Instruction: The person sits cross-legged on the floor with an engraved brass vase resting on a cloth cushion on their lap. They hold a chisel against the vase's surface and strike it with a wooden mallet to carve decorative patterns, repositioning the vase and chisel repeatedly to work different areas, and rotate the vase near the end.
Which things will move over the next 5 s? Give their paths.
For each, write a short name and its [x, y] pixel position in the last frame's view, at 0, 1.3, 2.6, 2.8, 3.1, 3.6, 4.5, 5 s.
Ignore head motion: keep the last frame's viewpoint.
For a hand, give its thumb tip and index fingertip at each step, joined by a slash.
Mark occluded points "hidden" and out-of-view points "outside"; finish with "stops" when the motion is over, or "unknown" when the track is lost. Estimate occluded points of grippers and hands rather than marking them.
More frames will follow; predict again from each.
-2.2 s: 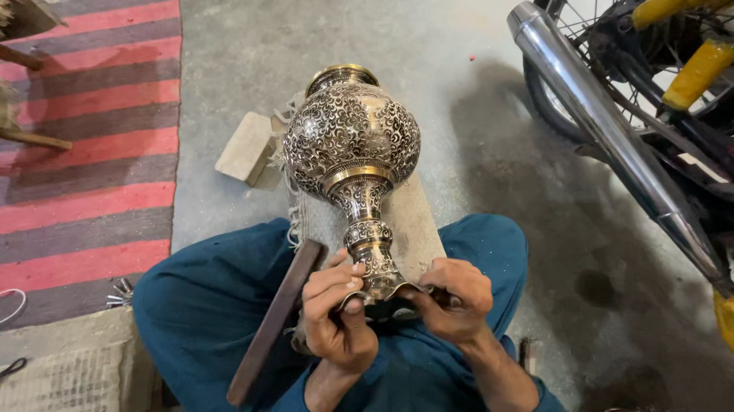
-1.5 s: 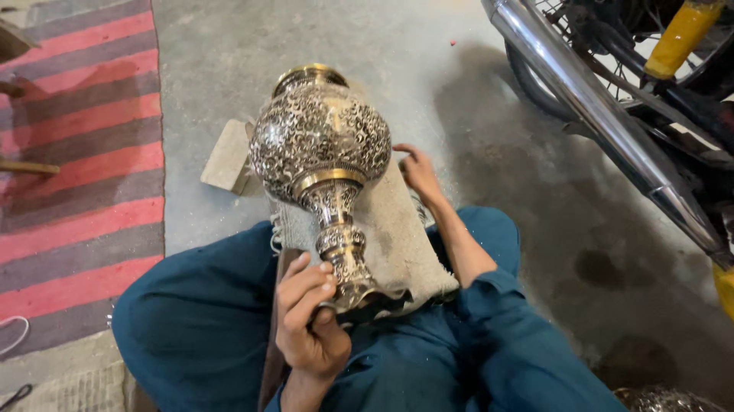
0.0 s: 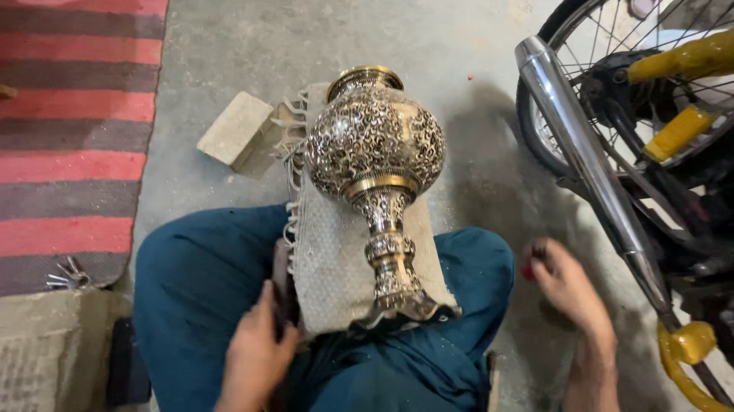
dark wooden mallet stick: [280, 300] [250, 247] [266, 223] [263, 226] [239, 228] [260, 219] [256, 210] [246, 211]
small metal chisel with red band: [533, 261] [332, 164] [338, 167] [341, 168] [333, 169] [335, 167] stops
left hand: [290, 322]/[265, 282] [293, 282]/[269, 254] [271, 256]/[235, 200] [266, 252]/[227, 201] [262, 248]/[222, 197] [264, 246]/[220, 190] [257, 248]/[228, 188] [253, 241]/[219, 184]
right hand: [530, 261]/[525, 248] [348, 185]/[328, 160] [348, 177]/[337, 166] [348, 182]/[334, 169] [349, 185]/[328, 168] [348, 182]/[334, 167] [351, 183]/[332, 162] [349, 180]/[327, 160]

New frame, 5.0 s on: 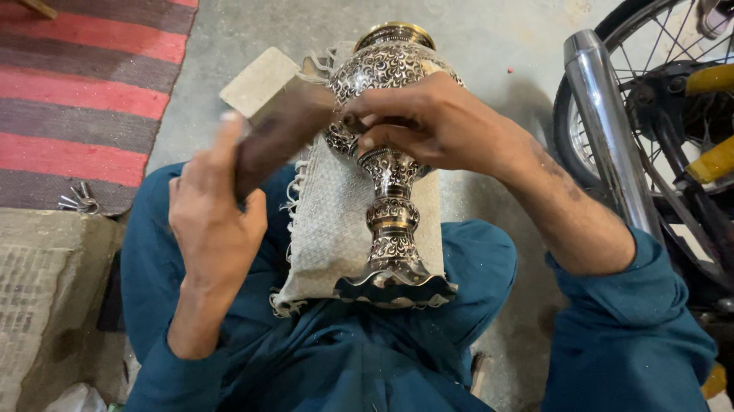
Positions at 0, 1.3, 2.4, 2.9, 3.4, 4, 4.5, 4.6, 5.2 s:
dark wooden mallet stick: [255, 160] [257, 154] [241, 134] [258, 142] [256, 135] [232, 117] [236, 110] [251, 117] [265, 109]
small metal chisel with red band: [353, 121] [366, 124] [373, 125] [377, 132] [379, 131] [389, 127] [392, 130] stops
left hand: [258, 193]/[230, 125] [242, 182]/[239, 117] [240, 163]/[215, 91] [218, 142]/[237, 82] [232, 155]/[250, 84] [237, 137]/[249, 66] [216, 129]/[266, 69] [228, 133]/[263, 66] [237, 122]/[271, 52]
right hand: [364, 142]/[344, 117] [374, 141]/[356, 117] [381, 140]/[368, 113] [380, 146]/[369, 124] [384, 145]/[379, 125] [388, 144]/[379, 114] [390, 145]/[387, 120] [390, 141]/[387, 114] [396, 141]/[390, 121]

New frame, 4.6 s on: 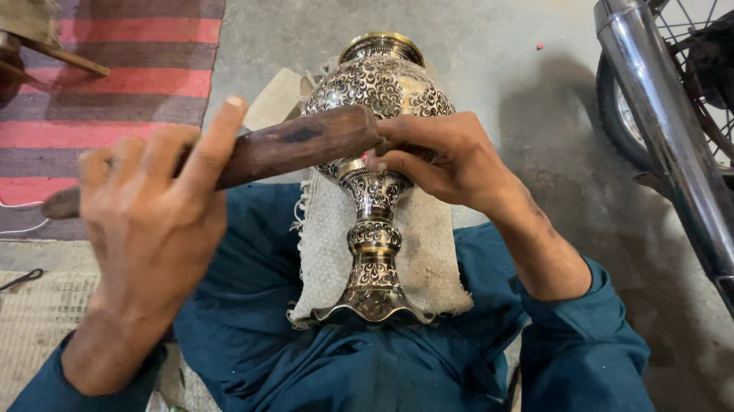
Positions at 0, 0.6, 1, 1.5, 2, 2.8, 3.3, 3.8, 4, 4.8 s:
engraved brass vase: [374, 173] [374, 173] [374, 173] [374, 173] [374, 173] [374, 173] [374, 173] [374, 173] [374, 173] [396, 162]
dark wooden mallet stick: [227, 160] [232, 155] [225, 150] [235, 148] [239, 141] [228, 233] [295, 274] [304, 273] stops
small metal chisel with red band: [377, 147] [382, 145] [382, 144] [380, 152] [386, 151] [524, 324] [518, 395] outside [504, 393] [475, 282]
left hand: [214, 176]/[227, 113] [215, 166]/[222, 103] [206, 155]/[225, 97] [208, 155]/[231, 85] [209, 146]/[243, 78] [241, 272]/[215, 221] [296, 300]/[295, 247] [355, 294]/[362, 251] [412, 338]/[428, 295] [343, 310]/[354, 298]
right hand: [378, 160]/[370, 133] [384, 159]/[374, 141] [380, 161]/[373, 138] [383, 160]/[380, 144] [388, 160]/[381, 147] [594, 342]/[625, 349] outside outside outside [480, 263]/[465, 271]

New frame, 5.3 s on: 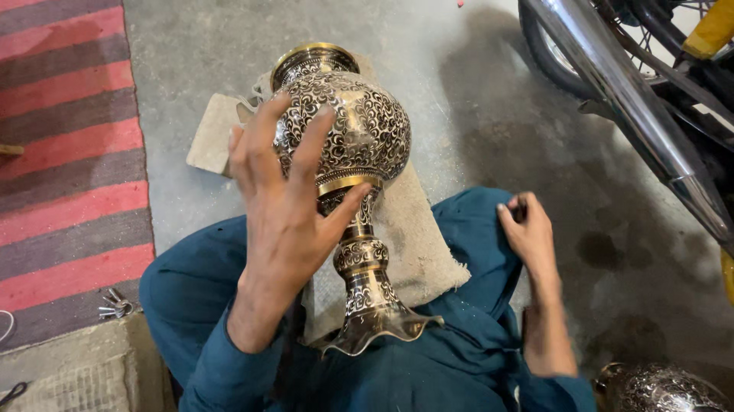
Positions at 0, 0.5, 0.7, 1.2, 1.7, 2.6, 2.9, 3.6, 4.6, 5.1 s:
engraved brass vase: [350, 181] [335, 184] stops
dark wooden mallet stick: [292, 326] [292, 326] [286, 307] [222, 297] [246, 259] [231, 273] [149, 308] [184, 307] [166, 332] [154, 333]
small metal chisel with red band: [517, 212] [501, 197] [431, 169] [352, 155] [351, 157] [394, 126] [338, 154] [256, 183] [261, 188] [262, 190]
left hand: [364, 186]/[326, 112] [255, 261]/[226, 226] [304, 323]/[282, 293] [260, 310]/[230, 296] [219, 276]/[173, 210] [176, 262]/[135, 187] [250, 268]/[191, 254] [262, 289]/[219, 263] [250, 280]/[178, 249] [240, 278]/[171, 243]
right hand: [502, 208]/[512, 205] [500, 206]/[496, 188] [433, 178]/[430, 149] [353, 168]/[341, 147] [347, 172]/[340, 150] [394, 126]/[395, 111] [345, 165]/[328, 133] [280, 199]/[245, 176] [282, 202]/[251, 186] [285, 202]/[255, 186]

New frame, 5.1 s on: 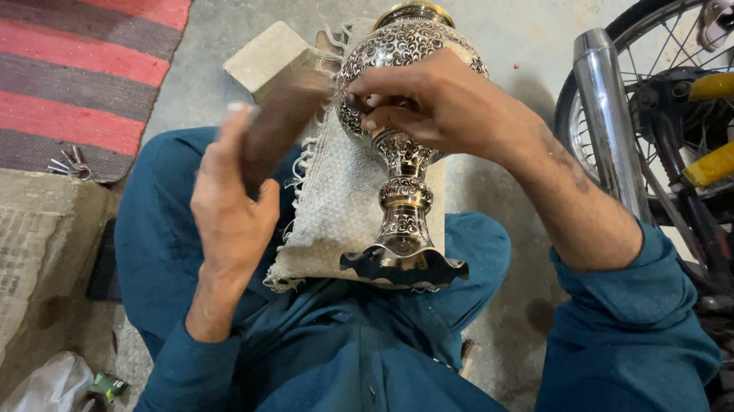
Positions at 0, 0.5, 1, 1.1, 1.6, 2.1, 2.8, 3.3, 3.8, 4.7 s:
dark wooden mallet stick: [266, 147] [276, 143] [254, 134] [274, 136] [273, 135] [270, 130] [268, 115] [264, 111] [263, 105] [271, 100]
small metal chisel with red band: [356, 102] [360, 103] [360, 98] [362, 99] [370, 101] [376, 100] [384, 96] [391, 93] [398, 92] [407, 102]
left hand: [271, 182]/[241, 109] [271, 180]/[249, 108] [268, 174]/[234, 104] [269, 171]/[231, 104] [262, 173]/[247, 102] [258, 164]/[242, 90] [248, 153]/[250, 80] [249, 147]/[249, 70] [247, 135]/[255, 55] [246, 115]/[281, 44]
right hand: [369, 124]/[351, 96] [372, 125]/[359, 102] [374, 123]/[360, 92] [373, 123]/[354, 90] [379, 125]/[366, 94] [383, 127]/[373, 95] [388, 120]/[380, 86] [395, 118]/[384, 78] [398, 115]/[389, 75] [402, 113]/[401, 87]

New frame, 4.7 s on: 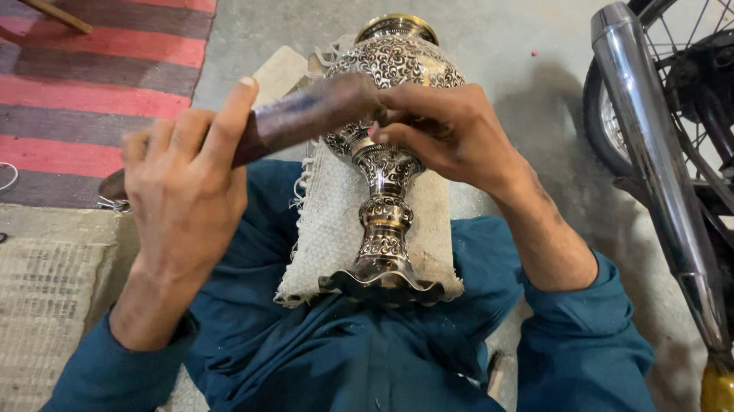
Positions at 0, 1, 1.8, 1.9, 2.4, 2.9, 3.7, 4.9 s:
dark wooden mallet stick: [247, 135] [238, 125] [251, 114] [261, 122] [271, 118] [269, 114] [266, 99] [285, 295]
small metal chisel with red band: [378, 120] [388, 116] [396, 120] [394, 124] [393, 130] [395, 126] hidden [478, 163]
left hand: [229, 150]/[243, 85] [220, 144]/[234, 76] [214, 121]/[248, 49] [214, 121]/[253, 62] [222, 118]/[259, 61] [235, 126]/[260, 63] [238, 92]/[289, 45] [285, 270]/[292, 231]
right hand: [376, 131]/[370, 106] [388, 129]/[379, 98] [396, 135]/[392, 110] [394, 135]/[394, 112] [396, 139]/[396, 116] [401, 134]/[403, 115] [404, 134]/[398, 120] [451, 134]/[473, 151]

